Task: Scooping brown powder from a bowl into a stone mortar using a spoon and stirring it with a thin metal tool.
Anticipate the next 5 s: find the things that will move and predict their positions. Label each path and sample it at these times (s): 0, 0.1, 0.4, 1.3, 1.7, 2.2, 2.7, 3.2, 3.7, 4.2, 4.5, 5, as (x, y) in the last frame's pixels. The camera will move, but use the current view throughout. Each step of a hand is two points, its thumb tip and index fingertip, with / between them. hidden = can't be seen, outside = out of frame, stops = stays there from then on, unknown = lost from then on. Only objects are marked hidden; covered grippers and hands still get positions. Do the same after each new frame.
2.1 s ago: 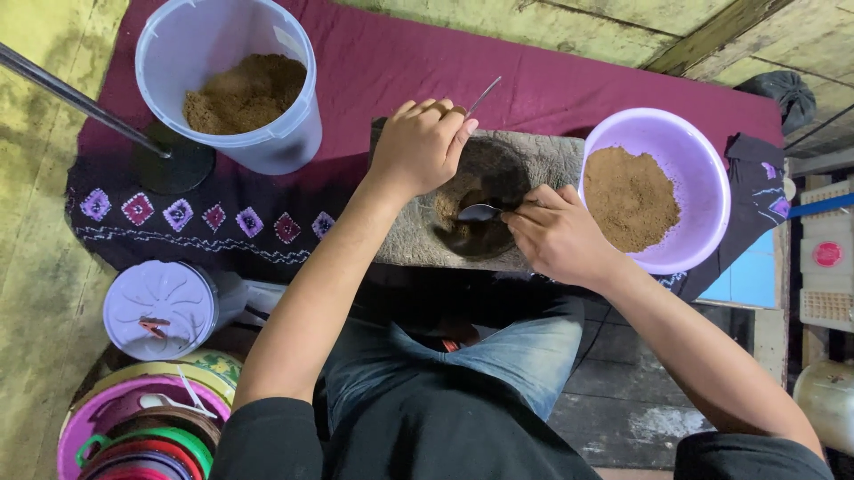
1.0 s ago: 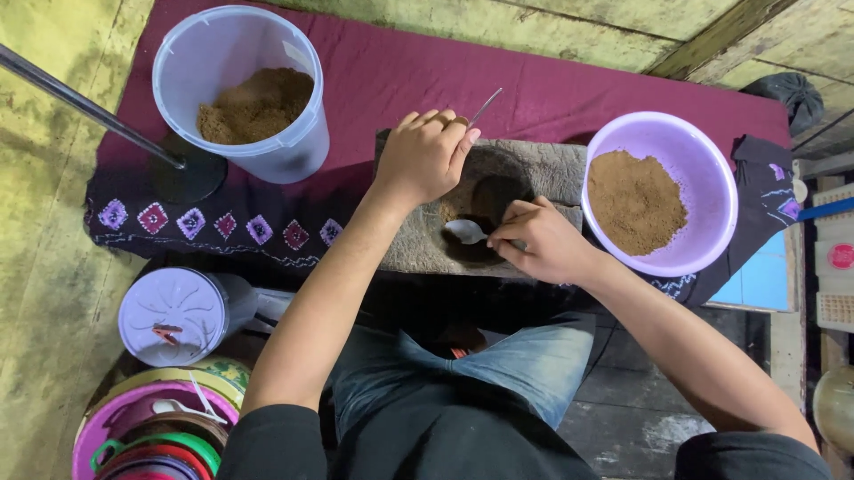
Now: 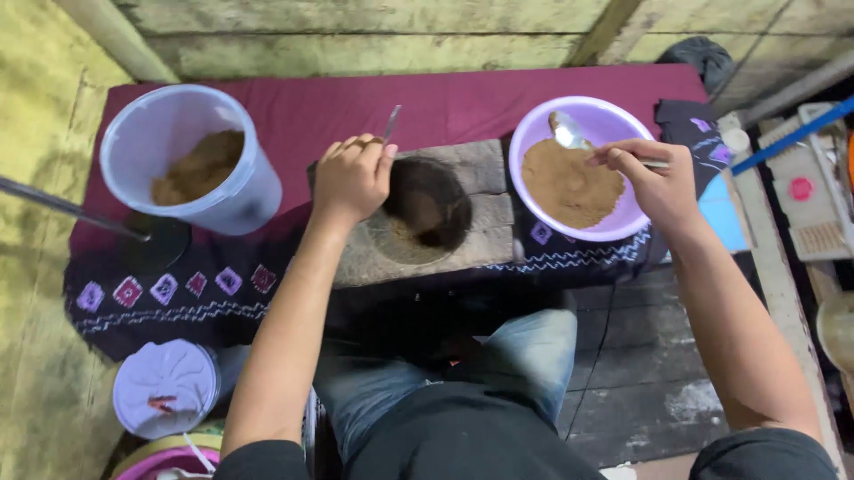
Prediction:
metal spoon: (598, 148) (614, 153) (631, 153) (592, 187) (599, 179) (601, 183) (590, 208) (553, 194) (564, 179) (584, 175) (569, 182) (577, 164)
left hand: (394, 152)/(383, 152) (397, 150)/(381, 155) (395, 148)/(377, 159) stops
right hand: (606, 158)/(592, 151) (620, 166)/(610, 161) (641, 179)/(633, 160) (581, 198)/(576, 194) (593, 196)/(586, 196) (597, 198)/(593, 199) (583, 226)/(584, 229) (560, 212)/(560, 212) (569, 196)/(567, 199) (587, 190)/(582, 192) (577, 197)/(568, 192) (585, 179)/(576, 176)

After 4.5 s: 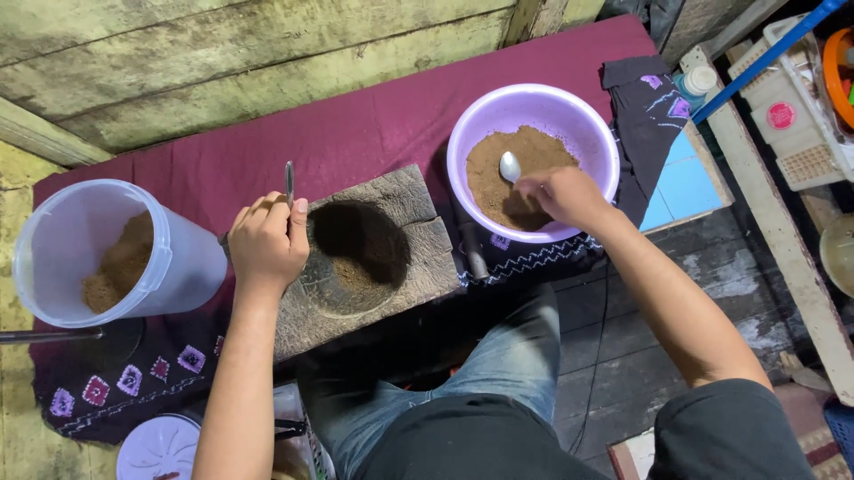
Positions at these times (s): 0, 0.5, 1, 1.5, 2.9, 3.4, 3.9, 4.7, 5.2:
metal spoon: (516, 179) (509, 168) (367, 278) (345, 242) (358, 246) (374, 250) (377, 261) (376, 266) (380, 267)
right hand: (528, 193)/(518, 189) (522, 183)/(511, 182) (381, 280)/(372, 282) (357, 253)/(360, 245) (391, 245)/(369, 243) (412, 256)/(390, 248) (419, 281)/(395, 263) (402, 287)/(396, 263) (414, 287)/(395, 260)

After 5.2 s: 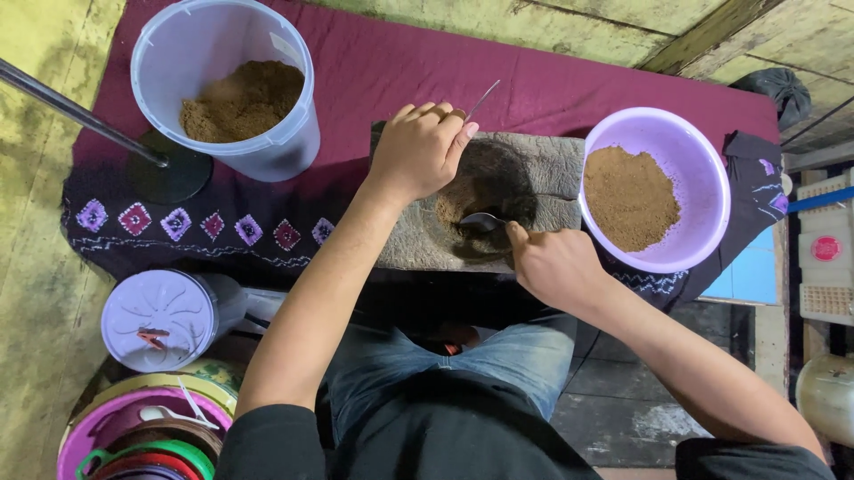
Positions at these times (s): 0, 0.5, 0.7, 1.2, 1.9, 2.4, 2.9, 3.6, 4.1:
metal spoon: (499, 223) (496, 223) (488, 224) (483, 232) (674, 174) (654, 197) (614, 209) (623, 206) (603, 178)
right hand: (527, 256)/(515, 222) (530, 251)/(517, 223) (514, 244)/(510, 230) (503, 226)/(500, 227) (708, 179)/(694, 178) (676, 214)/(667, 202) (630, 230)/(627, 231) (631, 222)/(625, 221) (654, 195)/(639, 196)

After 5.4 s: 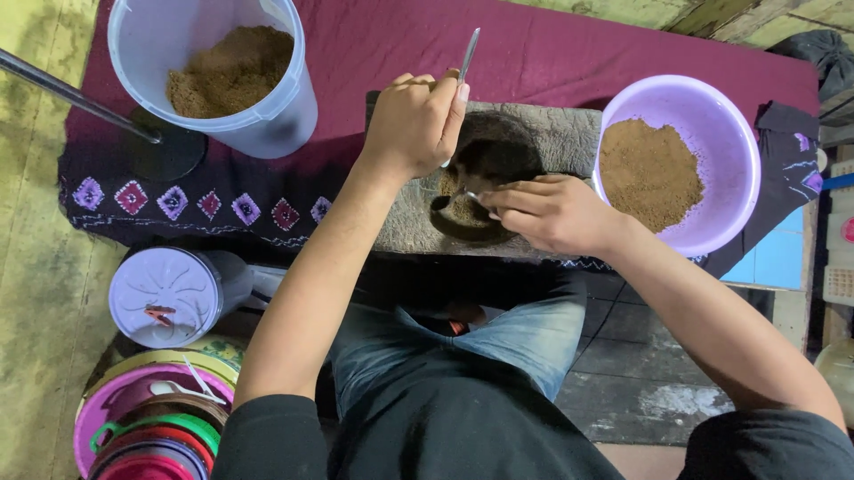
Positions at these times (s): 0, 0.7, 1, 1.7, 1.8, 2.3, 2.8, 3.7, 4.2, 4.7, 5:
metal spoon: (474, 196) (514, 184) (514, 187) (466, 194) (469, 210) (489, 198) (504, 199) (498, 200) (485, 223) (621, 160) (725, 148)
left hand: (464, 91)/(461, 91) (464, 91)/(459, 100) (464, 92)/(459, 102) (466, 101)/(459, 89) (466, 104)/(459, 91) (466, 101)/(461, 92) (465, 92)/(458, 106) (466, 94)/(457, 110) (467, 95)/(458, 109) (471, 93)/(452, 116) (472, 89)/(461, 104)
right hand: (509, 219)/(505, 217) (522, 209)/(530, 219) (522, 205)/(536, 228) (483, 224)/(492, 227) (494, 238)/(508, 242) (507, 211)/(525, 216) (524, 204)/(536, 205) (541, 215)/(522, 201) (519, 213)/(503, 219) (673, 171)/(650, 168) (756, 178)/(744, 158)

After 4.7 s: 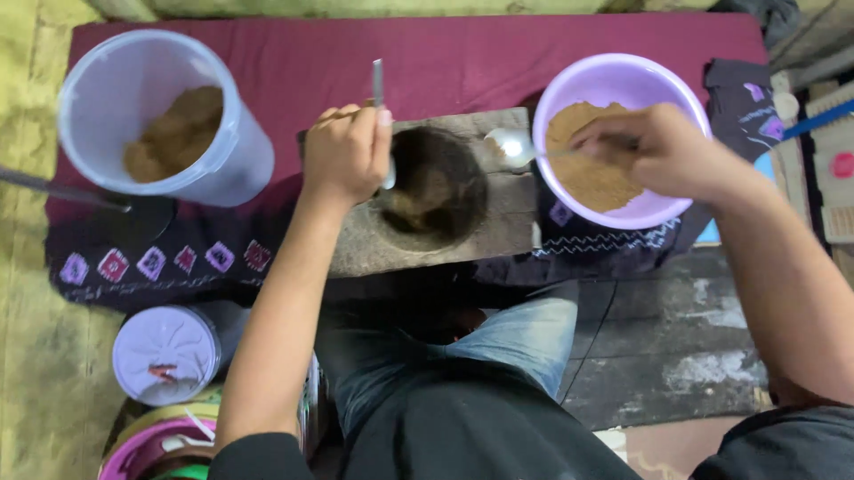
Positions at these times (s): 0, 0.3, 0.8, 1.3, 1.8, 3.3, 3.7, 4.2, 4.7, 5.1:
metal spoon: (544, 149) (654, 117) (677, 132) (467, 158) (425, 166) (431, 169) (422, 160) (433, 167) stops
metal spoon: (380, 113) (378, 108) (384, 120) (387, 114) (390, 180) (393, 199) (397, 208) (398, 197) (386, 169) (395, 204)
left hand: (384, 115)/(376, 139) (384, 112)/(383, 125) (399, 120)/(382, 139) (398, 125)/(385, 126) (396, 171)/(395, 166) (387, 196)/(401, 190) (392, 204)/(398, 214) (397, 197)/(406, 191) (385, 181)/(393, 176) (396, 195)/(406, 201)
right hand: (592, 151)/(574, 151) (688, 139)/(674, 122) (707, 150)/(702, 132) (501, 188)/(481, 177) (447, 186)/(436, 181) (452, 185)/(440, 185) (446, 184)/(435, 180) (461, 178)/(449, 177) (456, 183)/(445, 182) (458, 175)/(447, 174)

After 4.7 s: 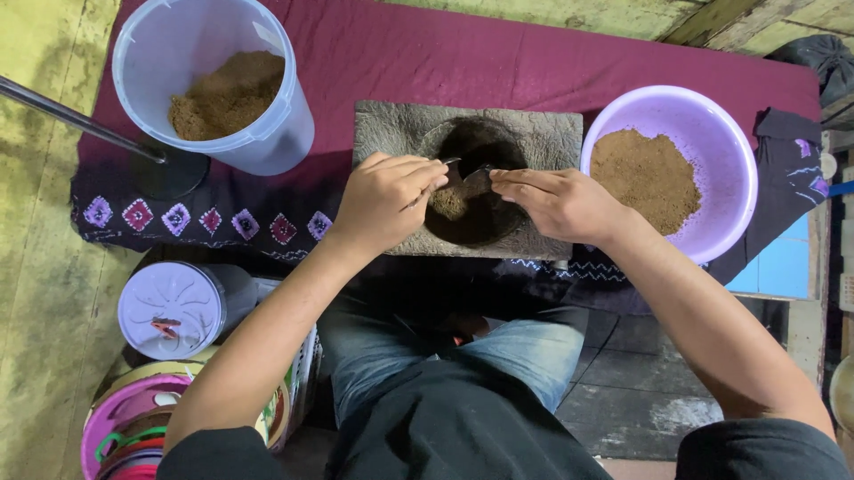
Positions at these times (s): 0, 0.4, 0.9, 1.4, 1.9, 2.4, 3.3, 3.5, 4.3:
metal spoon: (486, 175) (490, 170) (486, 174) (483, 183) (481, 179) (477, 182) (483, 182) (483, 181) (494, 193)
metal spoon: (442, 167) (441, 203) (439, 203) (440, 184) (438, 197) (438, 194) (443, 205) (438, 205) (448, 191)
left hand: (439, 178)/(446, 175) (444, 194)/(452, 201) (437, 193)/(447, 205) (440, 180)/(445, 188) (432, 194)/(432, 206) (434, 191)/(433, 201) (447, 198)/(453, 201) (445, 197)/(446, 207) (444, 199)/(446, 201)
right hand: (512, 193)/(501, 191) (514, 185)/(503, 182) (510, 189)/(500, 187) (499, 199)/(492, 199) (494, 205)/(485, 193) (503, 200)/(486, 194) (510, 195)/(494, 186) (509, 198)/(490, 190) (511, 204)/(499, 199)

